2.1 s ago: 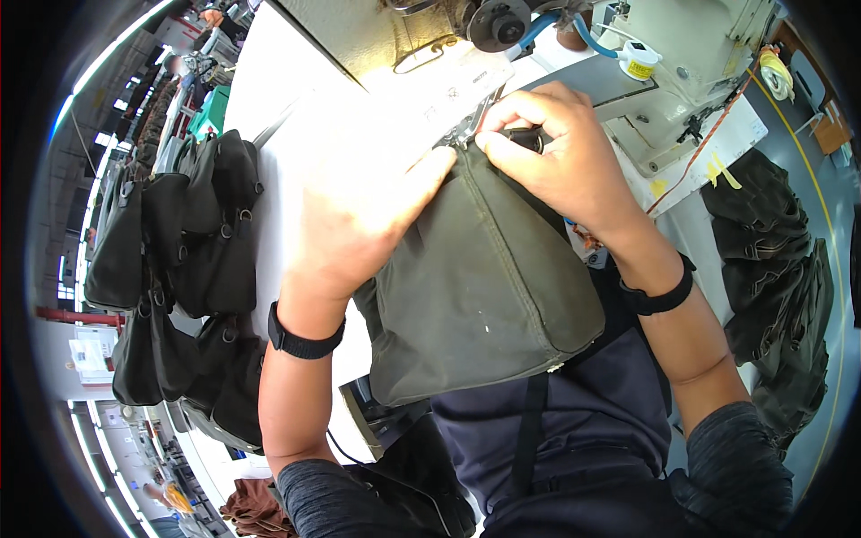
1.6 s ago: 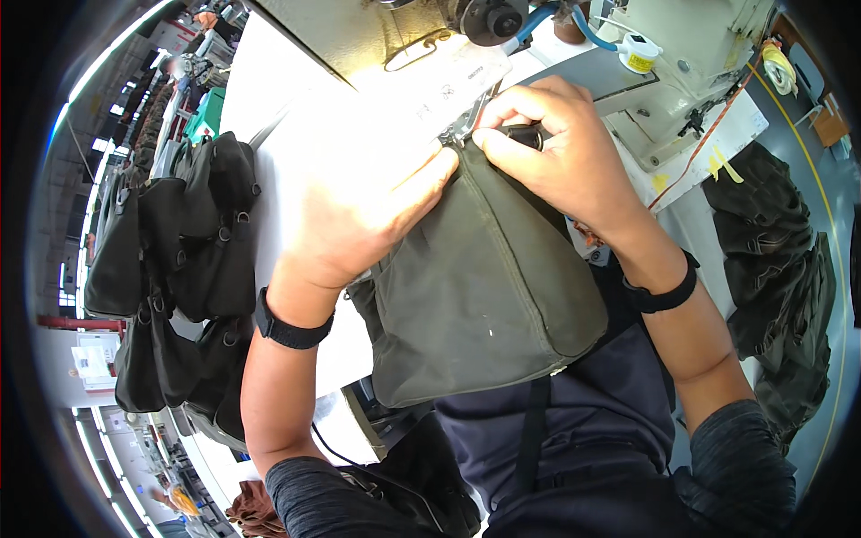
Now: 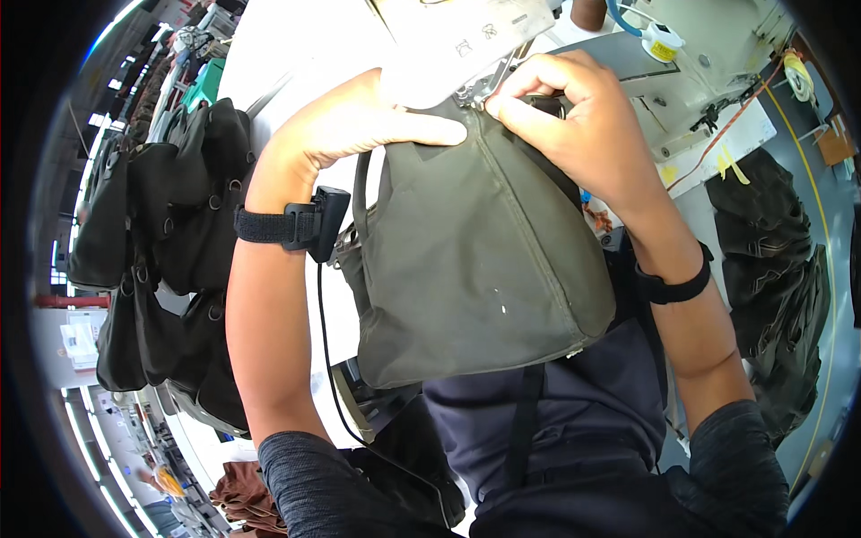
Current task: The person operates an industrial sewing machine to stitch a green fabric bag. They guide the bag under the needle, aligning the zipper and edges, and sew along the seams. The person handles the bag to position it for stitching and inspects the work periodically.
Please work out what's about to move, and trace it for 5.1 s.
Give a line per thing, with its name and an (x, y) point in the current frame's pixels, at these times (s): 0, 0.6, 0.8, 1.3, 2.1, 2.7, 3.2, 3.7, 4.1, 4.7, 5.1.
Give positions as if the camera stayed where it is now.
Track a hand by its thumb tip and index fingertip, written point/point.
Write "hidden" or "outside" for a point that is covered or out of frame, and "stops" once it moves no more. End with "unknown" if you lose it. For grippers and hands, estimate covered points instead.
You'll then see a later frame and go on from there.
olive green fabric bag: (474, 256) (476, 260) (475, 258) (477, 254) (389, 200) (362, 174) (357, 168) (352, 165) (366, 165) (369, 159) (384, 170)
left hand: (462, 145)/(457, 115) (448, 140)/(450, 116) (448, 142)/(451, 119) (440, 138)/(444, 120) (372, 109)/(389, 88) (445, 216)/(449, 131) (428, 192)/(465, 133) (445, 189)/(468, 133) (454, 189)/(459, 131) (463, 190)/(458, 130) (474, 212)/(450, 142)
right hand: (500, 103)/(517, 102) (503, 101)/(511, 103) (500, 100)/(511, 98) (503, 100)/(516, 100) (499, 159)/(491, 154) (491, 161)/(472, 162) (651, 119)/(617, 102) unknown

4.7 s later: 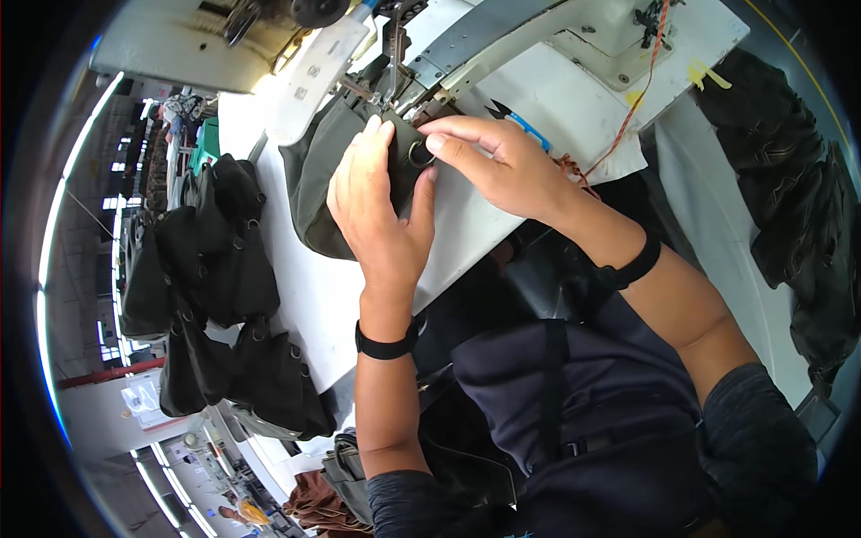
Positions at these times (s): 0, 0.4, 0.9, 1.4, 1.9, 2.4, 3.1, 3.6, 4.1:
olive green fabric bag: (330, 175) (338, 180) (335, 196) (334, 193) (342, 184) (331, 186) (325, 189) (335, 162) (329, 164)
left hand: (424, 174)/(390, 127) (432, 190)/(386, 140) (444, 179)/(393, 146) (429, 153)/(382, 136) (421, 149)/(405, 149) (407, 150)/(398, 148) (381, 130)/(375, 127) (421, 174)/(410, 141) (424, 179)/(383, 138)
right hand: (434, 142)/(421, 142) (429, 161)/(410, 158) (442, 150)/(419, 155) (435, 134)/(435, 156) (443, 152)/(451, 153) (434, 153)/(447, 172) (409, 130)/(450, 140) (432, 153)/(416, 140) (422, 164)/(407, 157)

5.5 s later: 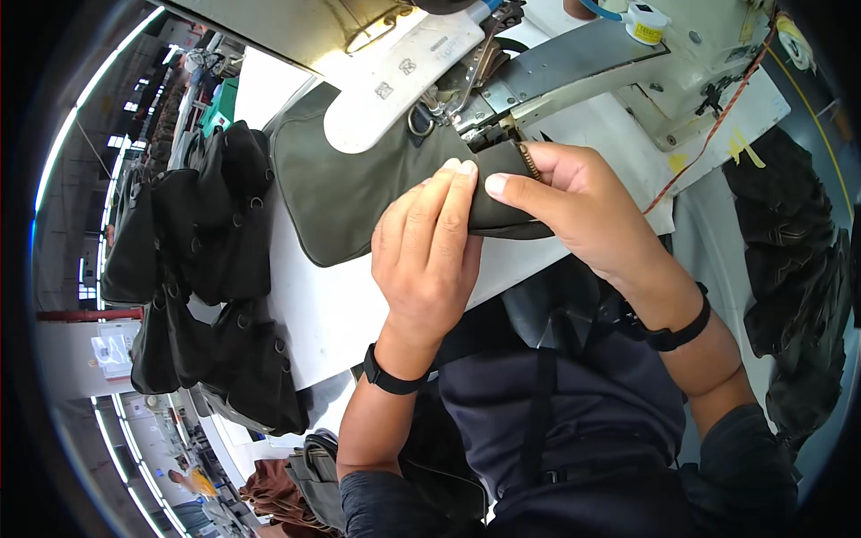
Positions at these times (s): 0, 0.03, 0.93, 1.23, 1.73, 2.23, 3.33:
olive green fabric bag: (377, 182) (375, 181) (354, 161) (346, 153) stops
left hand: (456, 214)/(465, 168) (457, 214)/(464, 167) (445, 201)/(448, 140) (444, 198)/(447, 137) (432, 197)/(445, 137) (435, 192)/(451, 141) (445, 200)/(456, 144)
right hand: (490, 174)/(496, 196) (491, 175)/(493, 195) (483, 125)/(486, 159) (476, 115)/(494, 157) (510, 78)/(512, 100) (492, 80)/(486, 95) (479, 103)/(489, 96)

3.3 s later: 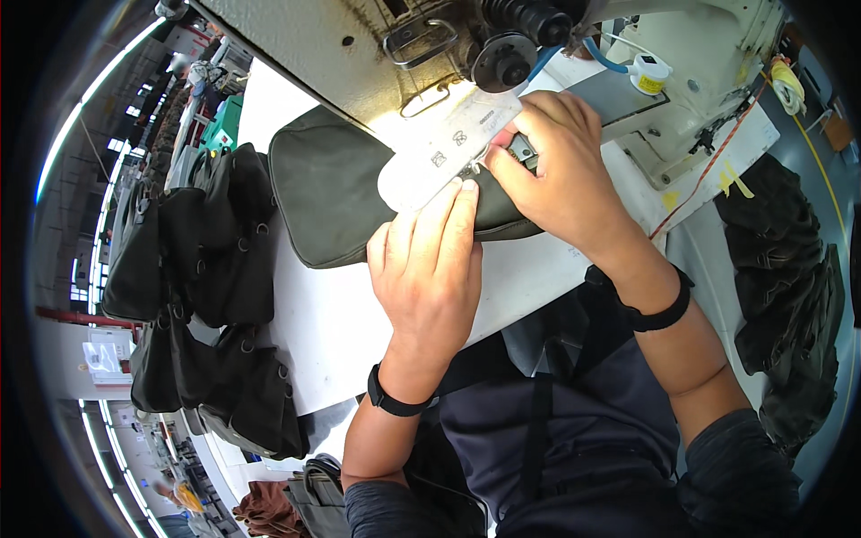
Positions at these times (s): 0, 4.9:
olive green fabric bag: (370, 191) (380, 170)

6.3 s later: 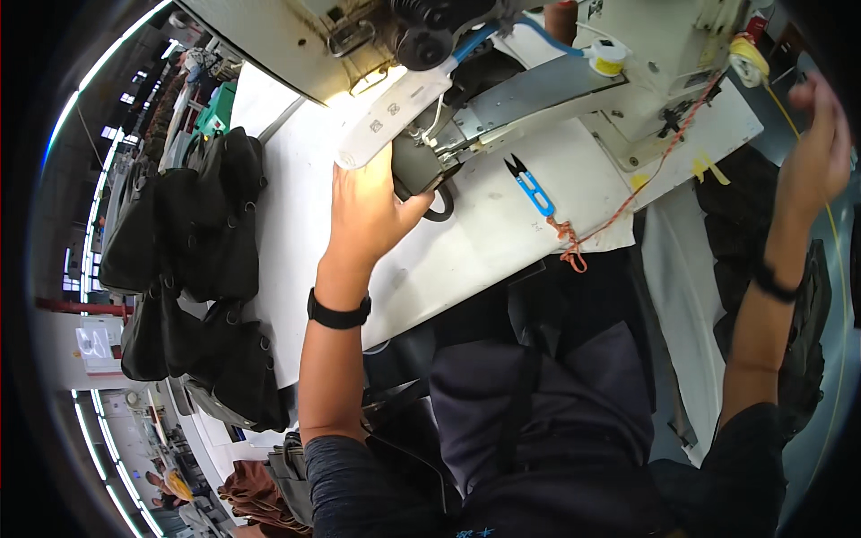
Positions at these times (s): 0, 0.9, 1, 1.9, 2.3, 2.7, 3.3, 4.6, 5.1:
olive green fabric bag: (420, 159) (406, 149) (406, 149) (400, 146) (399, 150) (397, 146) (393, 148) (395, 138) (396, 133)
left hand: (410, 191)/(385, 122) (400, 177)/(412, 155) (400, 179)/(414, 158) (410, 192)/(417, 162) (418, 195)/(425, 169) (420, 185)/(413, 163) (418, 182)/(416, 167) (405, 161)/(403, 152) (406, 157)/(403, 151)
right hand: (796, 100)/(778, 77) (457, 124)/(474, 133) (462, 133)/(476, 145) (441, 171)/(422, 181) (442, 178)/(428, 180) (437, 185)/(424, 184) (434, 176)/(425, 186) (434, 177)/(448, 197) (434, 177)/(446, 198)

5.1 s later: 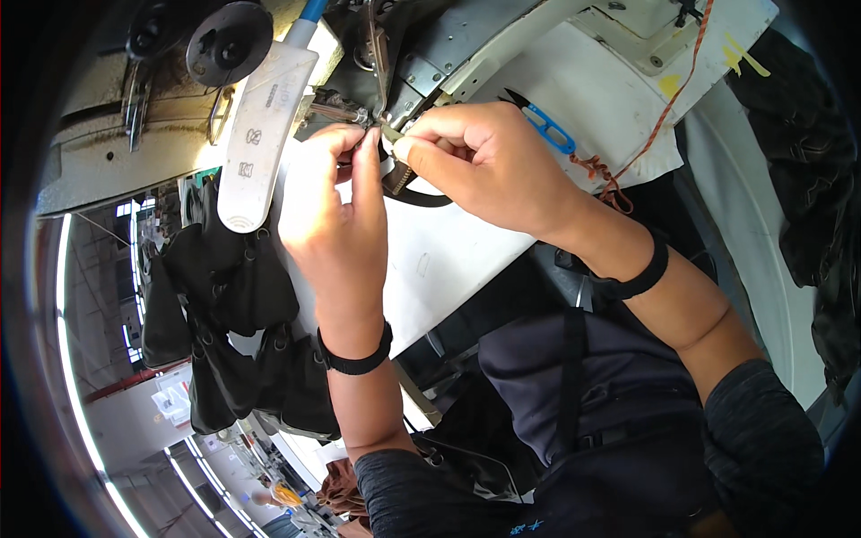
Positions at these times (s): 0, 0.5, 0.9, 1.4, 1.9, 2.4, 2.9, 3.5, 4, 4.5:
olive green fabric bag: (347, 118) (343, 128) (352, 136) (353, 139) (356, 140) (355, 136) (371, 141) (374, 135) (373, 133) (381, 128)
left hand: (373, 139)/(363, 136) (380, 157)/(365, 145) (388, 176)/(389, 149) (390, 174)/(392, 145) (394, 172)/(393, 147) (412, 192)/(400, 144) (398, 185)/(396, 153) (392, 176)/(385, 147) (403, 168)/(392, 141) (402, 164)/(386, 137)
right hand: (411, 153)/(437, 170) (409, 152)/(437, 172) (413, 155)/(414, 175) (416, 160)/(414, 175) (413, 165)/(407, 168) (417, 166)/(435, 194) (423, 152)/(412, 168) (414, 139)/(412, 164) (410, 148)/(414, 162) (406, 137)/(410, 153)

